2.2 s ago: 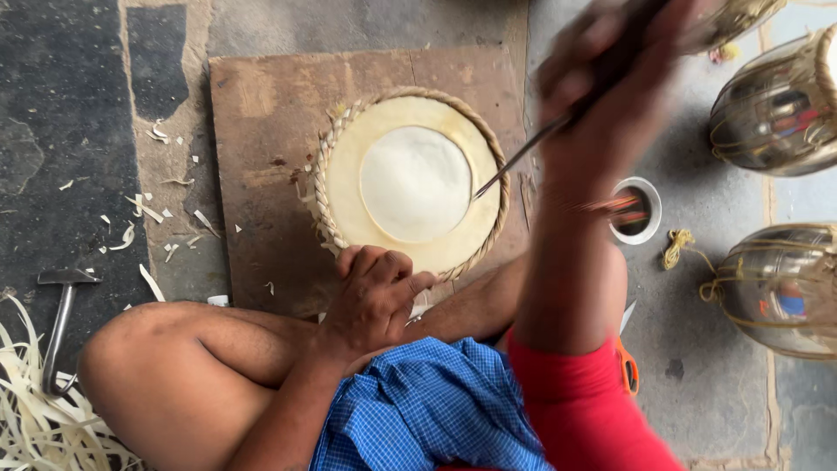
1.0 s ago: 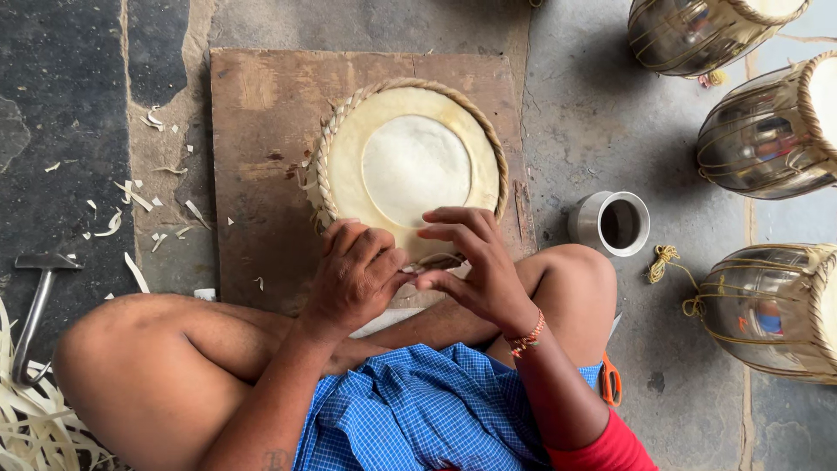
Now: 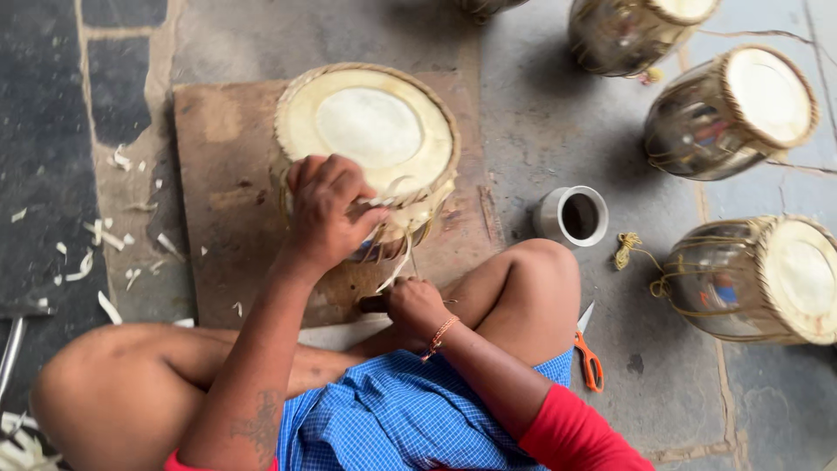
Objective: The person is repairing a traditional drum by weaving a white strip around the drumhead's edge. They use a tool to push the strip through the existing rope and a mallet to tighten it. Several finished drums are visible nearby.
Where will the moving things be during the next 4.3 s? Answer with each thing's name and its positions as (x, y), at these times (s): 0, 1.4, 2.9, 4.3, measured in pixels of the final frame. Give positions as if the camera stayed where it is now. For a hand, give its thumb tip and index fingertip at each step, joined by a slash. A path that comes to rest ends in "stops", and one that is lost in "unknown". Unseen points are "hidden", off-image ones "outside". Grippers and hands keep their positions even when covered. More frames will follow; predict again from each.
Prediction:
awl with dark wooden handle: (386, 304) (569, 146) (393, 97) (404, 212)
drum with cream head and partly woven rim: (366, 150) (371, 176) (365, 132) (390, 190)
white hide strip: (396, 266) (396, 266) (396, 266) (395, 336)
left hand: (390, 216)/(371, 197) (381, 263)/(385, 260) (394, 222)/(391, 193) (388, 288)/(391, 290)
right hand: (391, 309)/(395, 297) (577, 134)/(600, 95) (418, 23)/(404, 69) (393, 322)/(388, 326)

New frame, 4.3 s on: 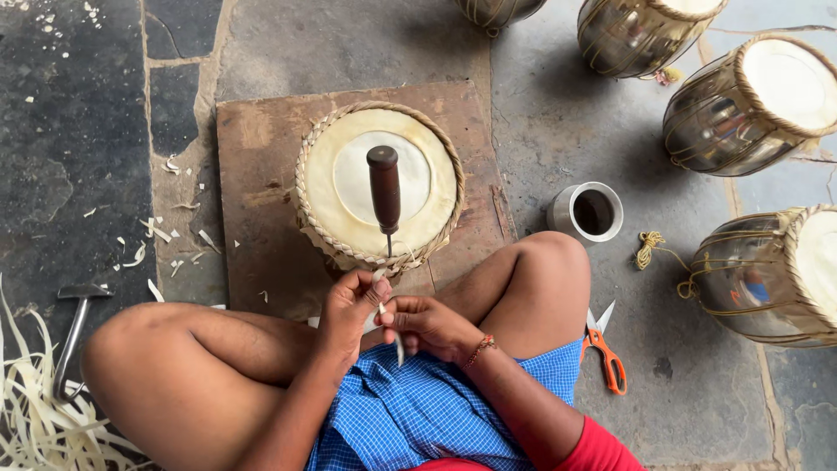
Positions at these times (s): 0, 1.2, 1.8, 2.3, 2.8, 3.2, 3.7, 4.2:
awl with dark wooden handle: (386, 203) (386, 203) (386, 203) (386, 203) (395, 193) (416, 155) (441, 338) (423, 264)
white hide strip: (391, 327) (386, 286) (385, 288) (381, 284) (385, 284) (401, 268) (422, 247) (445, 224)
left hand: (385, 282)/(388, 285) (386, 273)/(382, 273) (388, 277)/(383, 279) (392, 274)/(388, 274) (391, 270)/(376, 267) (394, 275)/(413, 261) (387, 268)/(394, 256) (394, 270)/(392, 257)
right hand: (390, 314)/(386, 319) (422, 214)/(425, 213) (417, 222)/(422, 221) (400, 208)/(409, 185) (392, 179)/(399, 130) (462, 102)/(435, 80) (416, 366)/(397, 343) (423, 234)/(429, 232)

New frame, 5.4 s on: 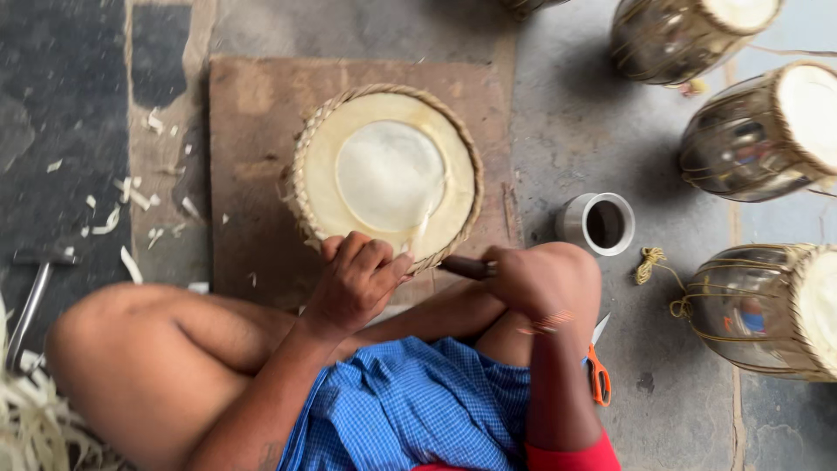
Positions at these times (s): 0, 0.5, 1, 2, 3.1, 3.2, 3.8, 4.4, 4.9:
awl with dark wooden handle: (473, 270) (419, 310) (542, 355) (559, 7) (481, 181) (479, 180) (511, 234) (491, 309) (465, 340)
right hand: (502, 281)/(499, 270) (416, 328)/(410, 294) (535, 399)/(498, 328) outside (494, 142)/(518, 116) (494, 140)/(516, 114) (539, 211)/(572, 204) (491, 340)/(472, 290) (465, 350)/(462, 301)

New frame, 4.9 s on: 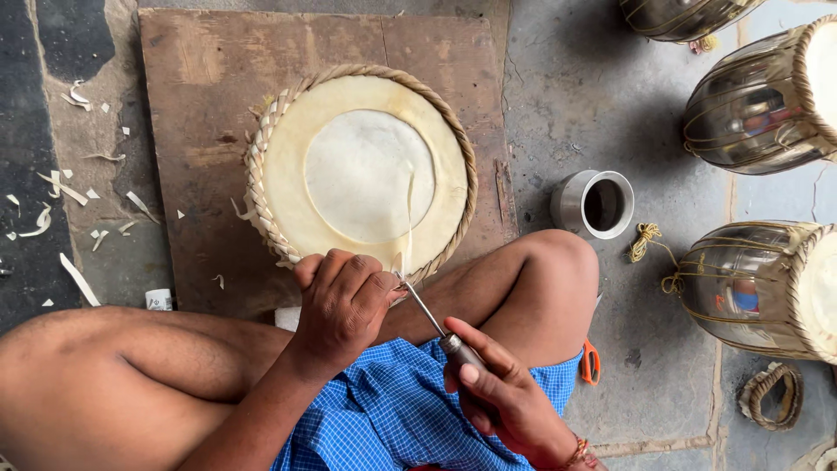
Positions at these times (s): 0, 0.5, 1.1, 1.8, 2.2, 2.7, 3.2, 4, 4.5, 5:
awl with dark wooden handle: (463, 361) (453, 389) (453, 389) (453, 389) (453, 389) (453, 389) (453, 389) (453, 389) (440, 353) (427, 338)
left hand: (404, 290)/(396, 285) (400, 286)/(395, 275) (399, 276)/(398, 251) (400, 258)/(397, 251) (402, 265)/(402, 251) (398, 266)/(393, 256) (407, 282)/(412, 264) (416, 256)/(401, 255) (391, 257)/(393, 264) (392, 266)/(388, 265)
right hand: (463, 372)/(459, 314) (482, 289)/(503, 195) (777, 266)/(767, 253) (408, 264)/(413, 261) outside (404, 270)/(410, 267) (416, 288)/(433, 283) (749, 63)/(761, 15) (414, 360)/(420, 298) (405, 347)/(404, 304)

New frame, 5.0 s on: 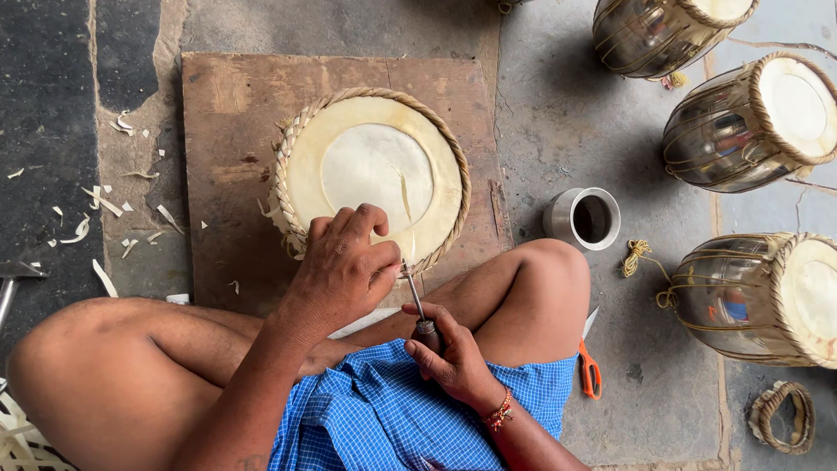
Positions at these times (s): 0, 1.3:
drum with cream head and partly woven rim: (373, 181) (354, 183)
right hand: (407, 347)/(406, 309) (388, 341)/(396, 300)

